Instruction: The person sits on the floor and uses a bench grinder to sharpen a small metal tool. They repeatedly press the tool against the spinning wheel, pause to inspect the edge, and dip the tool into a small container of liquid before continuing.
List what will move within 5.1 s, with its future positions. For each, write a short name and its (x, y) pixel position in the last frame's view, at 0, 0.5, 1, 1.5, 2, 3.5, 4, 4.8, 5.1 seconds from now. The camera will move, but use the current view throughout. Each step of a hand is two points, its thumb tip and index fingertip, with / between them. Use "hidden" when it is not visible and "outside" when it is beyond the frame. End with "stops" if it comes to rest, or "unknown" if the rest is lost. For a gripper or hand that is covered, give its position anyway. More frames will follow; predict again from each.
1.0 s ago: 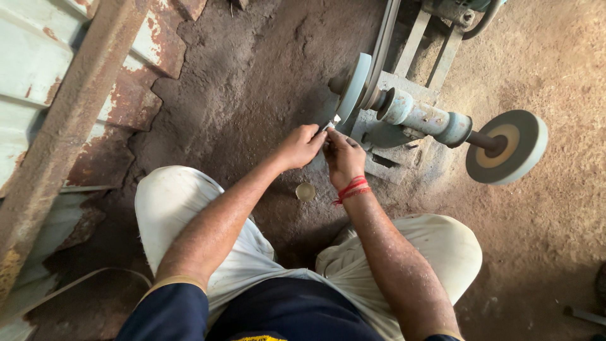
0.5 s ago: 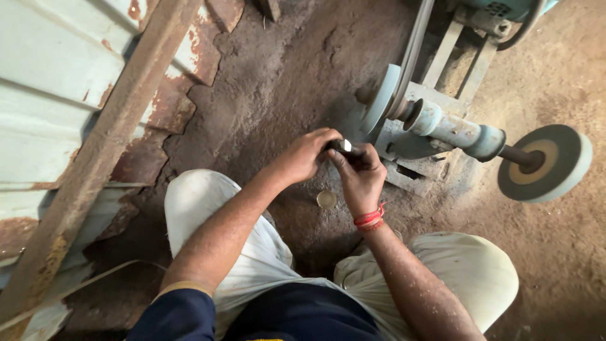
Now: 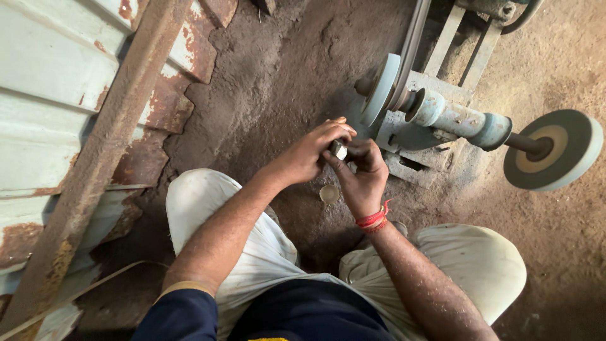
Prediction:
small metal tool bit: (338, 150) (333, 150) (335, 147) (331, 148) (335, 142) (346, 136) (341, 140) (333, 144) (331, 145)
left hand: (328, 155)/(349, 138) (317, 152)/(337, 135) (310, 158)/(325, 143) (301, 150)/(319, 140) (312, 150)/(321, 139) (325, 147)/(339, 125) (326, 142)/(333, 132) (329, 141)/(323, 136) (329, 144)/(323, 136)
right hand: (328, 158)/(346, 152) (324, 158)/(338, 152) (327, 154)/(337, 152) (326, 155)/(331, 151) (334, 150)/(336, 144) (348, 146)/(347, 140) (345, 148)/(344, 139) (339, 151)/(339, 144) (338, 151)/(338, 146)

